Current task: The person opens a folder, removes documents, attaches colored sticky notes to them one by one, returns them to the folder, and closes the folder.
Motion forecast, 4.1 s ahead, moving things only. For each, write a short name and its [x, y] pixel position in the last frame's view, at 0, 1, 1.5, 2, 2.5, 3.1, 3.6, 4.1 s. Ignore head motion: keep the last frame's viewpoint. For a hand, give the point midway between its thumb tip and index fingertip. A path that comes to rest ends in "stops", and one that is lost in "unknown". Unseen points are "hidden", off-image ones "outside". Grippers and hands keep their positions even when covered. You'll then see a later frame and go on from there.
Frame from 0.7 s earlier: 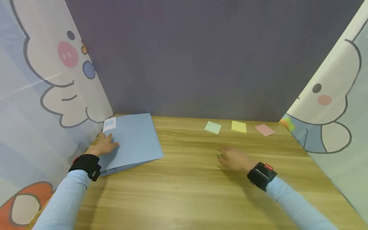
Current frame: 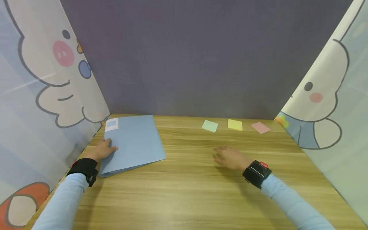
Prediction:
light blue folder: [132, 144] [150, 148] [153, 148] [166, 151] [174, 159] [177, 160] stops
left hand: [108, 145] [127, 144] [132, 144] [145, 146] [153, 154] [156, 155] [180, 179] [185, 190]
right hand: [214, 157] [185, 154] [173, 160] [187, 167] [197, 177] [201, 180] [208, 169] [209, 168]

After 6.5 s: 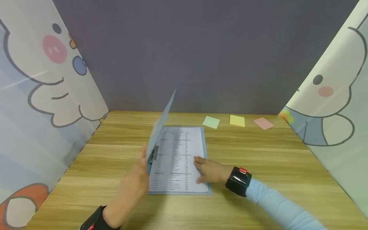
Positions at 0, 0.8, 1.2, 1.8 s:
light blue folder: [158, 141] [141, 156] stops
left hand: [142, 166] [97, 172] [100, 177] [105, 178]

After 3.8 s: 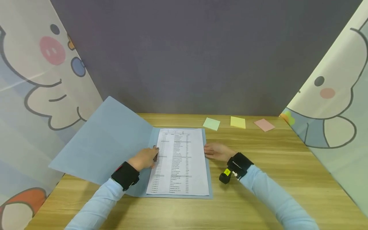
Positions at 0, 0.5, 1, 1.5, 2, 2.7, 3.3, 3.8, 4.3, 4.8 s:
left hand: [154, 162] [153, 162] [151, 158] [151, 157] [153, 158] [150, 158] [152, 158] [149, 158] [151, 146] [155, 139]
right hand: [205, 149] [195, 157] stops

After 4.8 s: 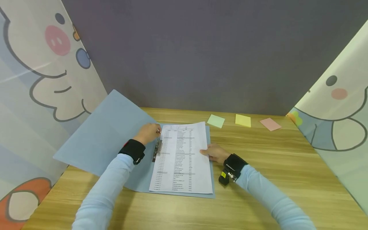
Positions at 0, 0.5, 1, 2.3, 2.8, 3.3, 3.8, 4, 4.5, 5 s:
light blue folder: [146, 155] [146, 155] [146, 155] [146, 155] [146, 155] [146, 155] [143, 149] [136, 144] [125, 140] [124, 138]
stack of printed documents: [182, 157] [183, 157] [183, 157] [207, 163] [222, 167] [220, 167] [217, 167] stops
left hand: [158, 134] [159, 136] [153, 151] [150, 187] [152, 187] [158, 188] [155, 183] [145, 177] [132, 169] [140, 169]
right hand: [199, 153] [199, 152] [199, 152] [224, 157] [237, 161] [239, 157] [213, 168] [212, 169] [212, 170] [216, 166]

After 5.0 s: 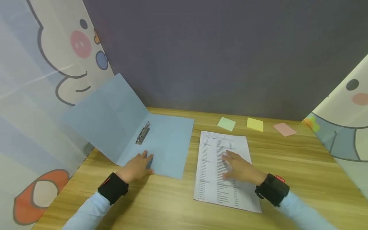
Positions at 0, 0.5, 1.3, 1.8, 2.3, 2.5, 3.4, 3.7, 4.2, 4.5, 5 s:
light blue folder: [136, 135] [125, 130] [120, 127] [117, 126] stops
stack of printed documents: [225, 169] [225, 169] [225, 169] [225, 169] [225, 169] [225, 169] [212, 174] [208, 177] stops
left hand: [149, 167] [137, 159] unknown
right hand: [224, 169] [234, 174] [234, 176] unknown

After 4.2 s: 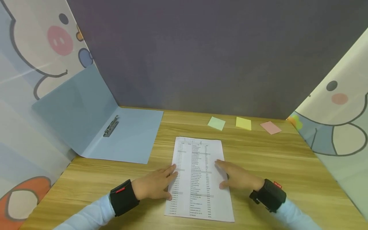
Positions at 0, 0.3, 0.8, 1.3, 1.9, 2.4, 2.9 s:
green sticky note pad: [217, 123] [217, 123] [217, 123] [215, 122] [216, 123] [215, 125] [207, 155]
left hand: [173, 189] [173, 186] [169, 186] [165, 188] [167, 183] [173, 171] [192, 157]
right hand: [219, 176] [223, 149] [222, 122] [221, 123] [222, 122] [219, 123] [208, 152]

